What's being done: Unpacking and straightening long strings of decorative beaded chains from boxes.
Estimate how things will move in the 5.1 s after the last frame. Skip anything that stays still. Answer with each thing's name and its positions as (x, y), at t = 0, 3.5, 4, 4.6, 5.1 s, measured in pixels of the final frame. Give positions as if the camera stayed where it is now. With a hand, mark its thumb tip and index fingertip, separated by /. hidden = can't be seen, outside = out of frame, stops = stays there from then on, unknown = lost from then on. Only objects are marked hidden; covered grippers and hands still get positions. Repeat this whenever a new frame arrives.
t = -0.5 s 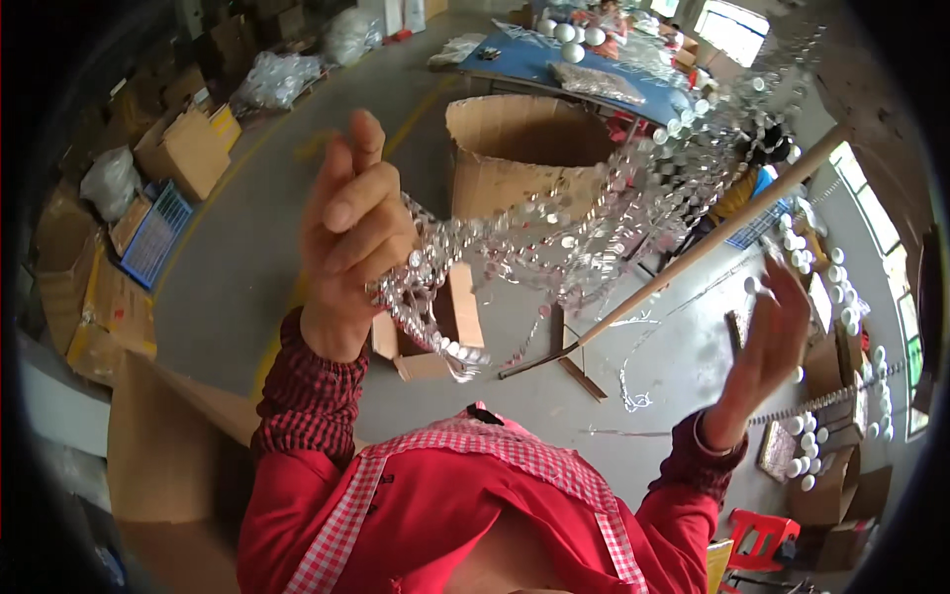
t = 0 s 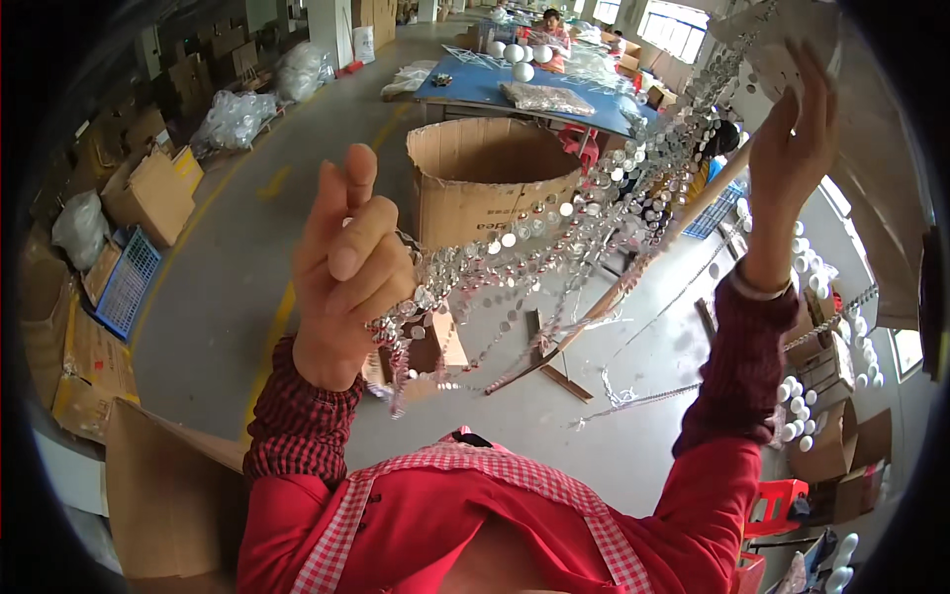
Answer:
bunch of silver beaded chains: (542, 235) hidden hidden (321, 291) (346, 387)

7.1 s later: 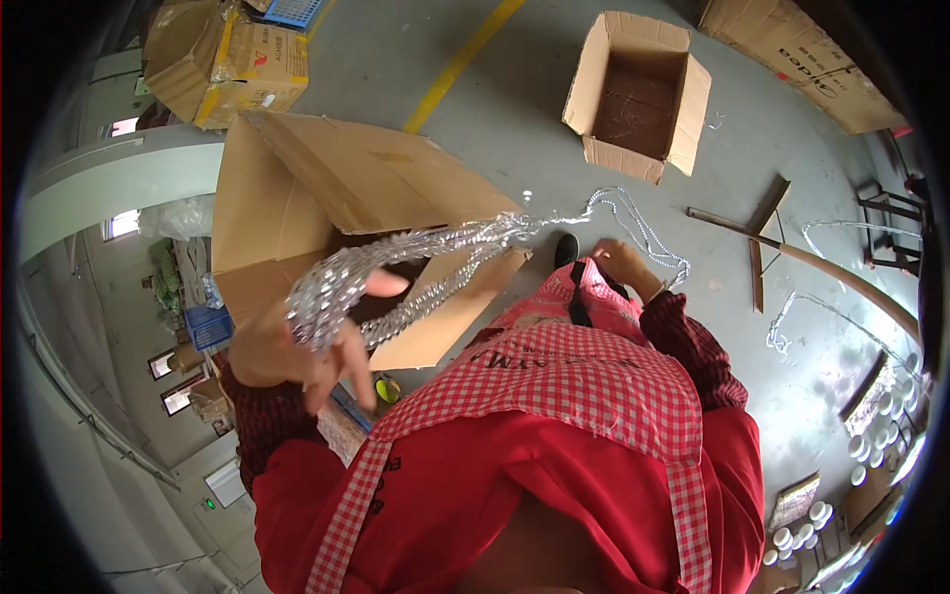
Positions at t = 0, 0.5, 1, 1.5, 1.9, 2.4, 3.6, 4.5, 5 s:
bunch of silver beaded chains: (401, 252) (354, 321) (405, 261) (420, 239) (391, 255) (394, 210) (404, 217) (408, 249) (416, 252)
left hand: (310, 351)/(373, 273) (203, 453)/(275, 408) (282, 353)/(341, 304) (261, 319)/(304, 266) (258, 327)/(348, 245) (272, 217)/(335, 152) (304, 186)/(328, 144) (330, 284)/(359, 204) (319, 270)/(347, 204)
right hand: (598, 253)/(593, 250) (542, 249)/(532, 228) (589, 215)/(589, 220) (622, 195)/(612, 203) (559, 230)/(548, 214) (494, 314)/(498, 325) (499, 319)/(495, 308) (515, 275)/(509, 270) (529, 263)/(524, 263)

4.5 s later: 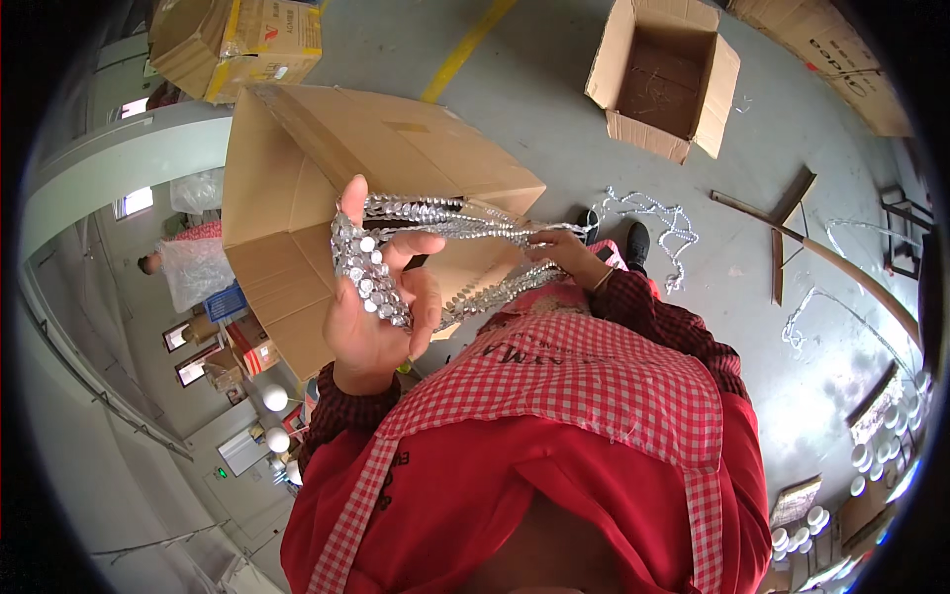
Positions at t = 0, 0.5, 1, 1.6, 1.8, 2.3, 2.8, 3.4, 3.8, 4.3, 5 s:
bunch of silver beaded chains: (416, 226) (425, 229) (434, 218) (438, 218) (426, 205) (417, 193) (411, 186) (384, 197) (376, 196) (363, 207) (356, 230)
left hand: (322, 273)/(356, 182) (312, 256)/(345, 182) (309, 250)/(356, 171) (327, 192)/(345, 136) (310, 188)/(330, 132) (286, 173)/(299, 121) (282, 165)/(293, 121) (248, 178)/(257, 128) (221, 183)/(225, 140) (203, 196)/(204, 150) (179, 247)/(186, 153)
right hand: (531, 253)/(525, 247) (546, 241)/(540, 240) (570, 220)/(565, 209) (540, 273)/(531, 261) (533, 298)/(518, 293) (527, 304)/(522, 290) (520, 314)/(509, 308) (513, 315)/(510, 298) (514, 313)/(499, 279) (511, 287)/(500, 292) (510, 283)/(504, 280)

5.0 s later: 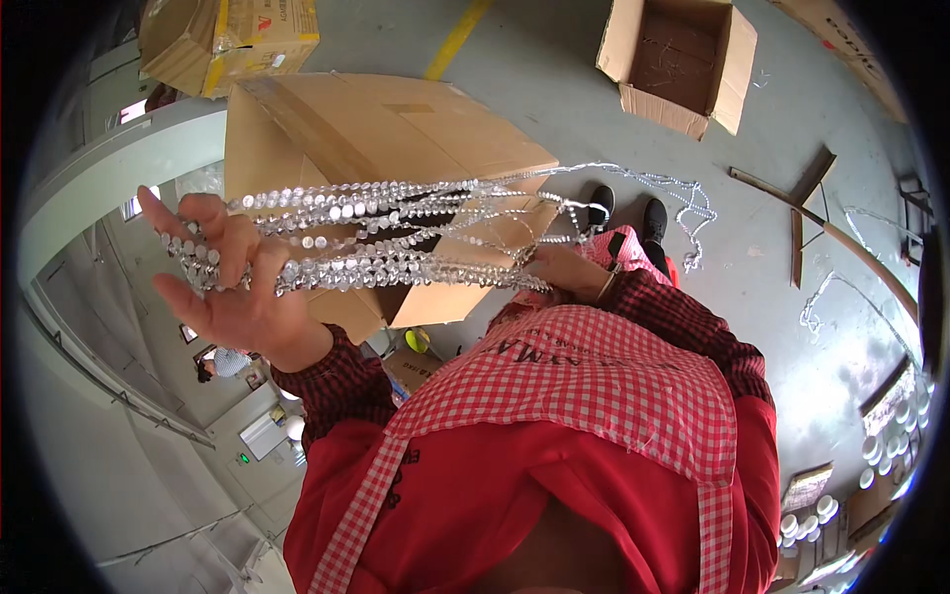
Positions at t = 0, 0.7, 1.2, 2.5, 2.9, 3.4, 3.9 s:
bunch of silver beaded chains: (349, 238) (362, 251) (364, 252) (362, 249) (362, 249) (370, 247) (374, 236)
left hand: (158, 293)/(150, 193) (156, 347)/(137, 229) (150, 341)/(136, 222) (154, 327)/(143, 207) (154, 323)/(145, 203) (165, 329)/(157, 193) (189, 359)/(169, 215)
right hand: (522, 274)/(515, 270) (529, 249)/(521, 243) (527, 258)/(522, 247) (539, 254)/(537, 262) (540, 245)/(540, 238) (532, 236)/(541, 253) (536, 237)/(545, 250)

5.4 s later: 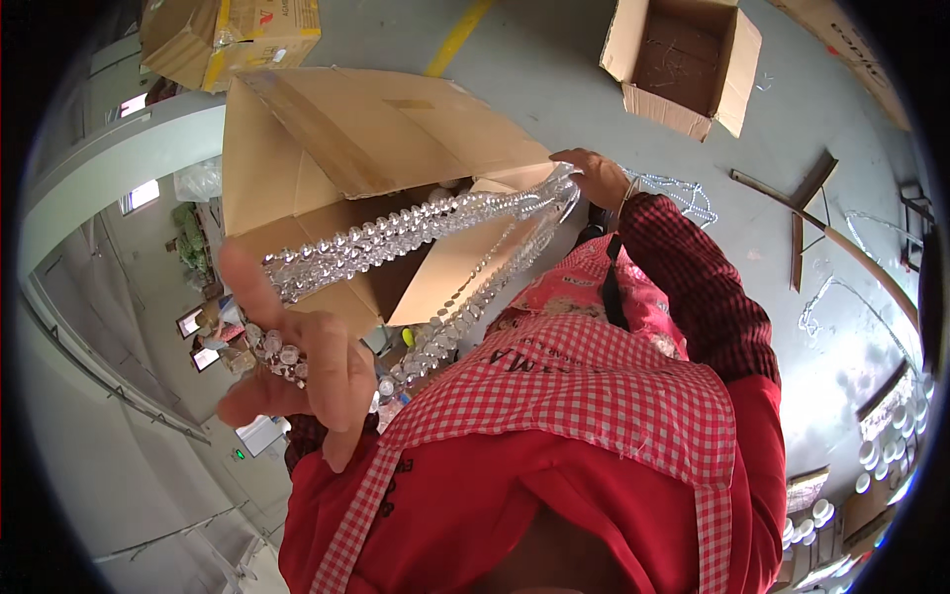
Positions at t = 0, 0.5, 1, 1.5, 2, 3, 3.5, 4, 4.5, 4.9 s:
bunch of silver beaded chains: (386, 245) (386, 276) (382, 285) (379, 302) (377, 315) (378, 310) (378, 321) (385, 319) (389, 320) (396, 305)
left hand: (228, 406)/(218, 229) (201, 443)/(212, 261) (214, 482)/(186, 333) (172, 523)/(117, 423) (182, 532)/(122, 463) (195, 526)/(148, 442) (205, 525)/(168, 453) (218, 521)/(189, 436) (223, 508)/(201, 402) (238, 495)/(221, 413)
right hand: (574, 176)/(558, 156) (593, 183)/(577, 164) (598, 183)/(584, 167) (584, 181)/(573, 160) (591, 187)/(570, 175) (560, 180)/(556, 169) (564, 199)/(552, 189) (566, 212)/(554, 203) (559, 218)/(553, 207) (572, 189)/(570, 182)

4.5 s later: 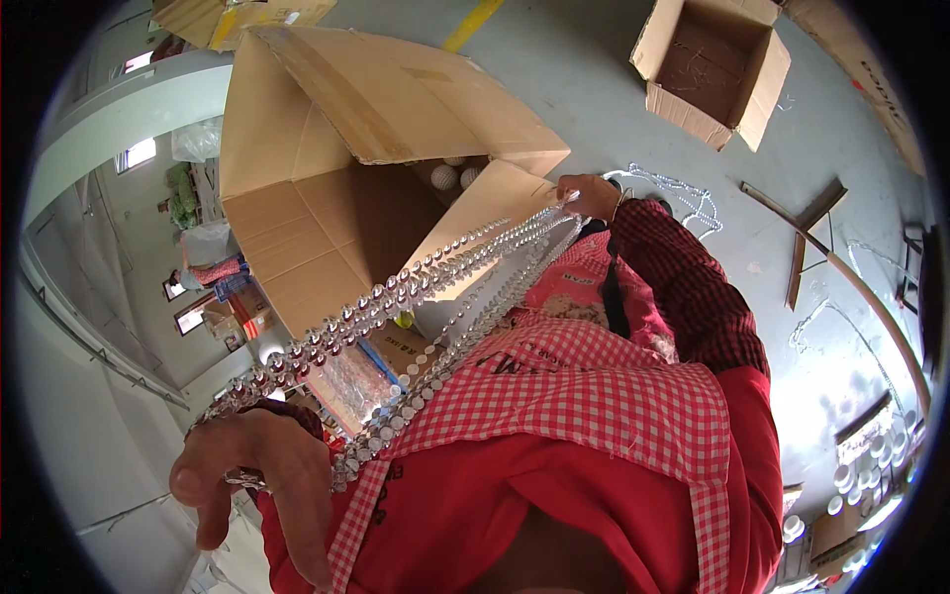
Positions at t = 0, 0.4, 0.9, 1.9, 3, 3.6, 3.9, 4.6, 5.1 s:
bunch of silver beaded chains: (383, 309) (392, 293) (401, 257) (404, 224) (464, 229) (412, 232) (419, 231) (522, 228) (525, 227)
left hand: (201, 527)/(165, 440) (215, 503)/(192, 433) (279, 410)/(372, 325) (244, 335)/(299, 252) (277, 327)/(358, 314) (214, 358)/(290, 308) (204, 354)/(273, 296) (512, 287)/(429, 134) (518, 272)/(451, 130)
right hand: (567, 211)/(563, 198) (586, 183)/(584, 175) (621, 177)/(627, 181) (730, 183)/(709, 177) (706, 187)/(692, 178) (729, 174)/(675, 166) (727, 170)/(669, 171) (688, 206)/(608, 228) (634, 220)/(599, 234)

